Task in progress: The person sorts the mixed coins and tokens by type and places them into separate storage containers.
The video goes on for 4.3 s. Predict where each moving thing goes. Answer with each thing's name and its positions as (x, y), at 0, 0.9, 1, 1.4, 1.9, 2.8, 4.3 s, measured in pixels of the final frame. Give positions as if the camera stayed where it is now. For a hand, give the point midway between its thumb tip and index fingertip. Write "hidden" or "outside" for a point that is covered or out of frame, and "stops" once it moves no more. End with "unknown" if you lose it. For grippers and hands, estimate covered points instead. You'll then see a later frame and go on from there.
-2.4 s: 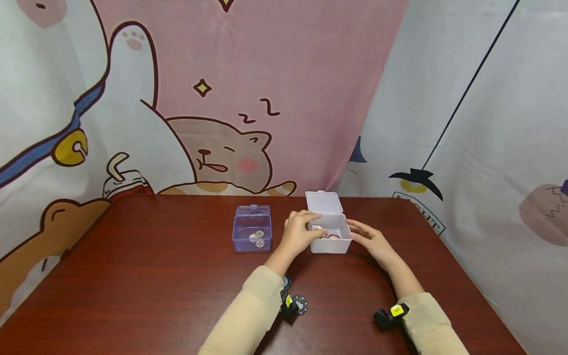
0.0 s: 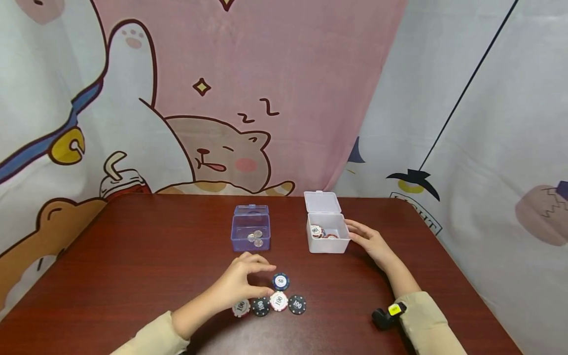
black poker chip: (261, 307) (261, 307) (261, 307) (260, 307) (260, 308) (272, 298) (308, 246)
left hand: (280, 281) (270, 306) (269, 308) (270, 310) (270, 312) (281, 300) (318, 248)

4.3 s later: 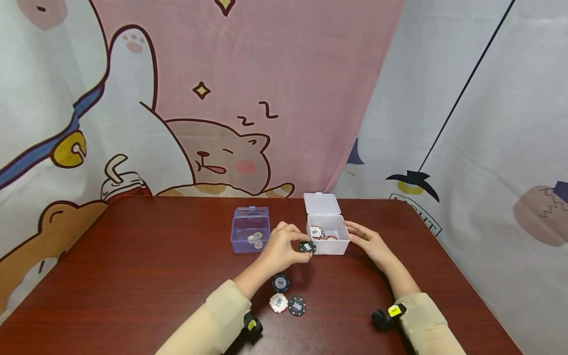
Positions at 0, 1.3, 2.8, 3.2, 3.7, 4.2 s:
black poker chip: (307, 248) (318, 222) (317, 233) stops
left hand: (318, 249) (326, 222) (322, 219) (318, 224) (307, 235) (292, 248)

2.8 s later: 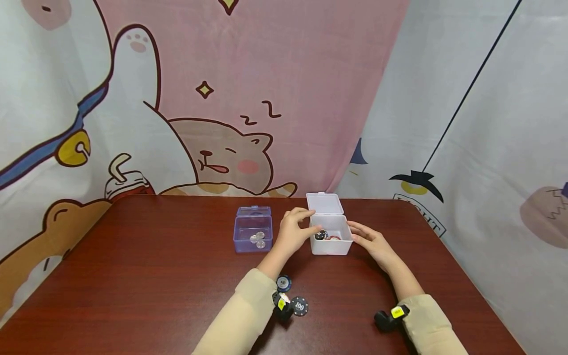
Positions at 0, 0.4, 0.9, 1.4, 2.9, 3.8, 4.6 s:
left hand: (325, 219) (321, 224) (309, 235) (294, 248) (258, 301) (253, 313) (257, 310)

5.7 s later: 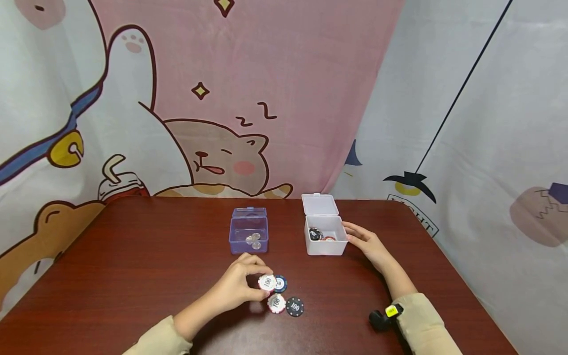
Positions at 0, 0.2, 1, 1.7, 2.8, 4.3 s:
white poker chip: (267, 282) (274, 278) (302, 255) (312, 230) (317, 224) (315, 234)
left hand: (276, 286) (284, 281) (313, 258) (321, 231) (326, 223) (319, 223)

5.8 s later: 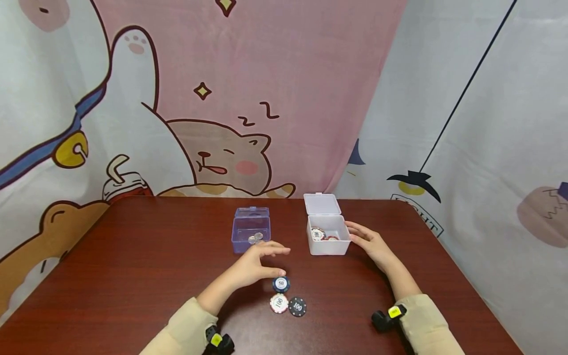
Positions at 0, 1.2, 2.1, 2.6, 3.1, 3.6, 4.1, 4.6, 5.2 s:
blue poker chip: (280, 284) (280, 284) (280, 284) (280, 281) (285, 276) (294, 267) (302, 254) (308, 242) (316, 231)
left hand: (295, 264) (288, 284) (289, 288) (288, 285) (294, 279) (303, 271) (310, 257) (317, 244) (325, 233)

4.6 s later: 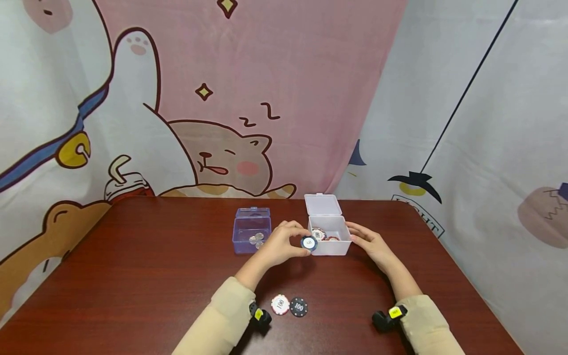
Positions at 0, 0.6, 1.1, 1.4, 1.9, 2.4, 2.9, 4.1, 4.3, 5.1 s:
blue poker chip: (309, 243) (316, 231) (321, 228) (323, 228) (323, 227) (328, 231) (333, 236) stops
left hand: (317, 245) (325, 233) (330, 229) (333, 228) (331, 227) (331, 227) (329, 224) (321, 249) (320, 259) (313, 295)

